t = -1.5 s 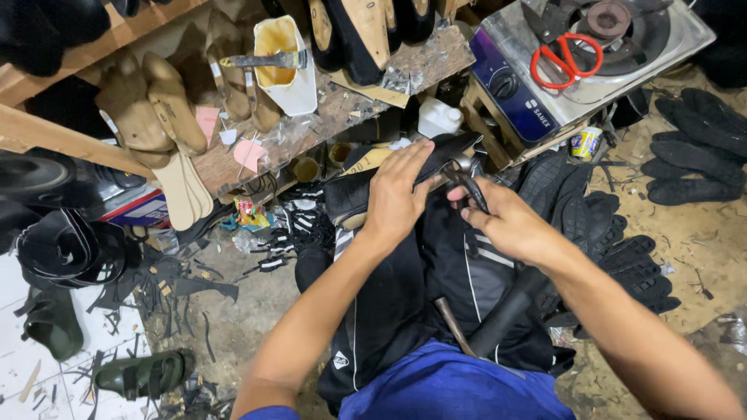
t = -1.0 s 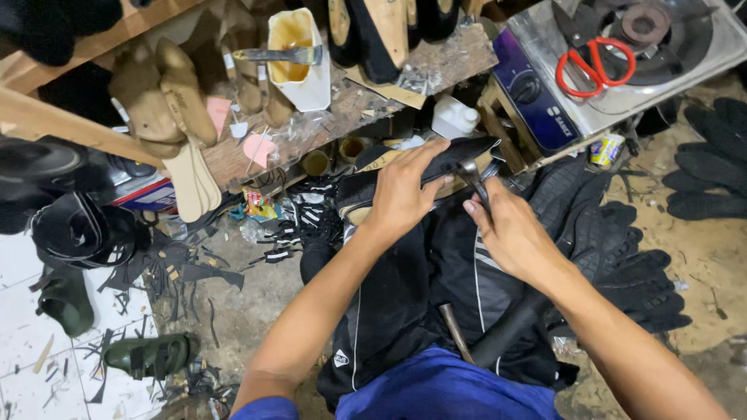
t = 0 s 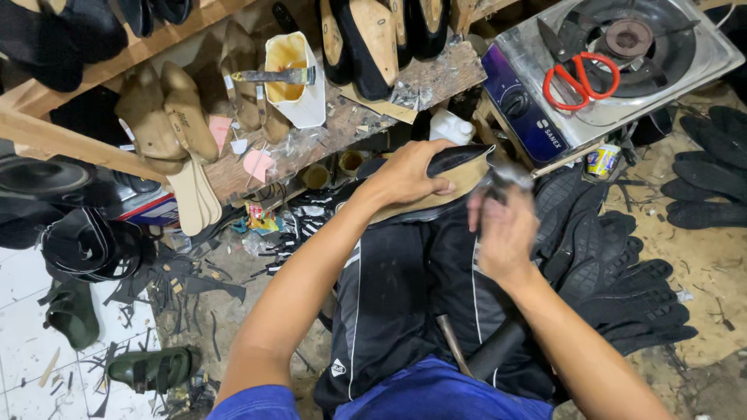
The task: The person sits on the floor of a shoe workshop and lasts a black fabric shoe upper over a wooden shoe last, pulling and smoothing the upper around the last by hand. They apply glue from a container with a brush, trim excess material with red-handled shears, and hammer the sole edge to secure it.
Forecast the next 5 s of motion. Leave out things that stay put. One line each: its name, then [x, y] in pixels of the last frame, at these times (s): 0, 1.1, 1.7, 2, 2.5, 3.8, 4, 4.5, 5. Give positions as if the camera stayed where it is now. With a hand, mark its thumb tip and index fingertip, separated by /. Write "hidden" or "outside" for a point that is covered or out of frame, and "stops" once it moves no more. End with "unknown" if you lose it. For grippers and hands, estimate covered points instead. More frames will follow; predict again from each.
black shoe upper on wooden last: [430, 187] [394, 191] [395, 186] [398, 184] [402, 184] [421, 220] [411, 206] [394, 200] [379, 230]
metal lasting pincers: [500, 187] [404, 248] [384, 237] [384, 229] [390, 237] [383, 313] stops
left hand: [452, 188]/[454, 146] [368, 235]/[354, 206] [357, 231]/[349, 201] [356, 227]/[350, 192] [362, 213]/[360, 185] [343, 233]/[317, 204] [360, 223]/[368, 201] [393, 238]/[385, 201] [333, 198]/[332, 171]
right hand: [483, 199]/[480, 188] [409, 279]/[408, 258] [383, 252]/[390, 236] [389, 249]/[401, 240] [412, 265]/[406, 248] [480, 203]/[468, 194] [452, 252]/[459, 218] [403, 308]/[424, 259] [448, 272]/[435, 252]

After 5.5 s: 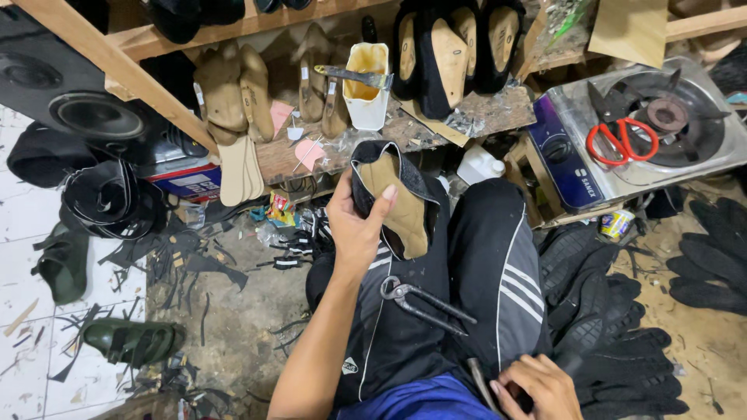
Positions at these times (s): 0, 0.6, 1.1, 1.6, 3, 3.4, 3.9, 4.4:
black shoe upper on wooden last: [394, 201] [409, 202] [503, 179] [515, 184] [497, 204] [505, 212] [502, 205] [499, 200]
metal lasting pincers: [420, 306] [415, 319] [589, 256] [581, 184] [540, 225] [559, 246] [543, 229] [530, 214]
black-handled hammer with curved metal head: [514, 397] [551, 379] stops
left hand: [393, 192]/[375, 162] [410, 194]/[392, 166] [506, 193]/[506, 143] [507, 190]/[515, 154] [505, 222]/[517, 172] [510, 223]/[533, 178] [510, 216]/[531, 173] [501, 209]/[525, 163]
right hand: [492, 377]/[500, 373] [417, 333]/[429, 322] [553, 256]/[558, 258] [528, 199]/[549, 192] [519, 241]/[518, 254] [544, 248]/[532, 253] [524, 236]/[519, 242] [530, 239]/[534, 230]

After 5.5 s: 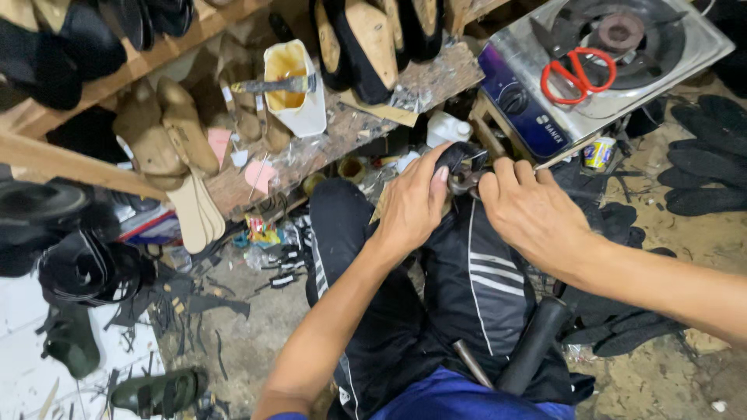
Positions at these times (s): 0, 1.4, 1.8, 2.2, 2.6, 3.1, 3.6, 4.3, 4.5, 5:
black shoe upper on wooden last: [449, 177] [447, 202] [438, 213] [431, 220] [437, 260] [444, 258] [446, 268] stops
metal lasting pincers: [473, 183] [481, 200] [482, 208] [442, 394] [438, 371] stops
black-handled hammer with curved metal head: [531, 350] [531, 350] [531, 350] [531, 350] [560, 402] [544, 238] [469, 211] [473, 228] [497, 263] [474, 257]
left hand: [445, 171]/[447, 140] [455, 175]/[465, 157] [463, 179]/[471, 169] [439, 161]/[454, 149] [422, 192]/[442, 180] [450, 220]/[448, 197] [448, 224]/[445, 194] [450, 221]/[448, 188] [398, 185]/[449, 189] [396, 181]/[456, 185]
right hand: [504, 206]/[503, 191] [491, 219]/[498, 205] [479, 225]/[488, 212] [488, 388]/[476, 358] [587, 373]/[555, 362] [520, 258]/[518, 249] [478, 231]/[482, 212] [481, 244]/[482, 211] [476, 262]/[485, 237] [478, 264]/[488, 242]

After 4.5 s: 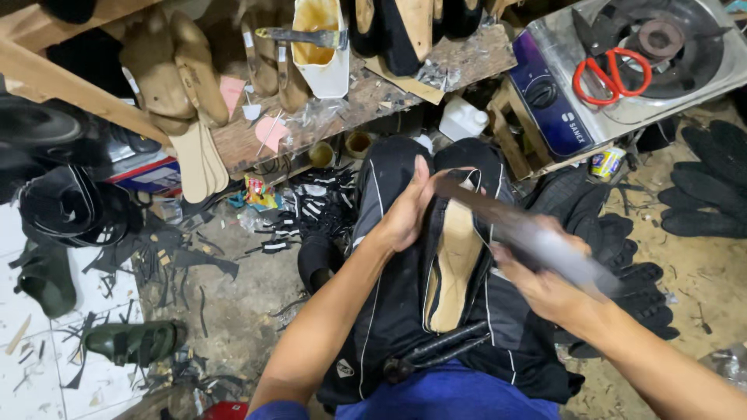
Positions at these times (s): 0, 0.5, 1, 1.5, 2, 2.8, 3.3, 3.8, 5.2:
black shoe upper on wooden last: [453, 253] [453, 253] [447, 255] [444, 162] [457, 151] [426, 147] [468, 173] [474, 182] [437, 182]
metal lasting pincers: [432, 352] [432, 352] [432, 352] [415, 344] [483, 234] [482, 100] [506, 206] [494, 188] [448, 206]
black-handled hammer with curved metal head: [531, 245] [504, 239] [522, 352] [536, 362] stops
left hand: [418, 161]/[467, 174] [418, 157]/[475, 171] [455, 217]/[451, 200] [446, 158]/[425, 118] [458, 146]/[429, 96] [429, 139]/[410, 98] [444, 167]/[461, 133] [444, 168]/[463, 129] [423, 176]/[422, 105]
right hand: [490, 248]/[502, 224] [490, 251]/[502, 230] [531, 335]/[528, 314] [427, 338]/[425, 314] [490, 254]/[481, 241] [453, 136]/[470, 114] [498, 241]/[481, 217] [508, 229]/[518, 200] [467, 222]/[469, 206]

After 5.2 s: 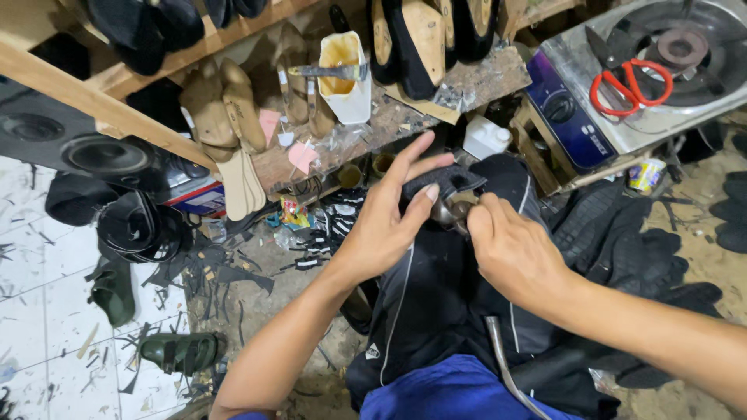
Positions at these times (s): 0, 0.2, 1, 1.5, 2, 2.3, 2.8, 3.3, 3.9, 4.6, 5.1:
black shoe upper on wooden last: [446, 196] [449, 196] [439, 206] [435, 209] [419, 207] [412, 201] [447, 241] [464, 232] [466, 243] [468, 254] [466, 263]
metal lasting pincers: [458, 218] [461, 221] [448, 241] [444, 242] [413, 260] [414, 366] [428, 361] stops
black-handled hammer with curved metal head: [539, 369] [539, 369] [539, 369] [539, 369] [539, 369] [539, 369] [538, 379] [656, 320] [534, 211] [498, 183] [614, 229]
left hand: [432, 191]/[429, 127] [425, 202]/[421, 136] [428, 208]/[419, 145] [423, 213]/[417, 157] [407, 222]/[404, 195] [393, 213]/[394, 182] [450, 218]/[459, 193] [439, 142]/[483, 180] [441, 148]/[483, 181] [444, 158]/[470, 174] [444, 170]/[479, 199]
right hand: [481, 235]/[481, 219] [497, 251]/[491, 232] [455, 255]/[471, 242] [445, 261]/[463, 248] [417, 285]/[432, 274] [448, 364]/[435, 336] [579, 378]/[544, 340] [661, 328]/[603, 278] [526, 258]/[531, 244] [505, 223]/[519, 219] [598, 258]/[571, 263]

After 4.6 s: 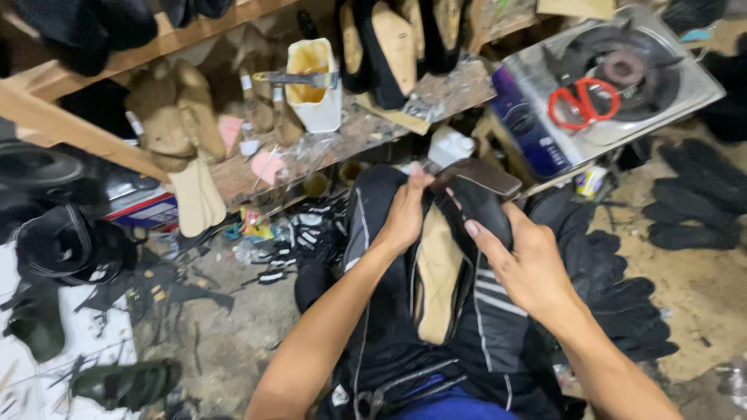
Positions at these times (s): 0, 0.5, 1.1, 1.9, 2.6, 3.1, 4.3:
black shoe upper on wooden last: [439, 262] [438, 273] [438, 274] [439, 275] [436, 277] [471, 200] [442, 245]
black-handled hammer with curved metal head: [481, 201] [589, 244] [524, 237] [530, 268] [558, 355] stops
left hand: [414, 168]/[437, 183] [415, 180]/[448, 208] [414, 177]/[445, 211] [407, 179]/[453, 209] [414, 234]/[426, 217] [458, 246]/[453, 198] [452, 244]/[442, 175]
right hand: [476, 233]/[489, 229] [562, 265]/[538, 270] [491, 259]/[494, 251] [492, 275]/[493, 260] [522, 313]/[520, 289] [460, 305]/[503, 242] [443, 231]/[447, 178]

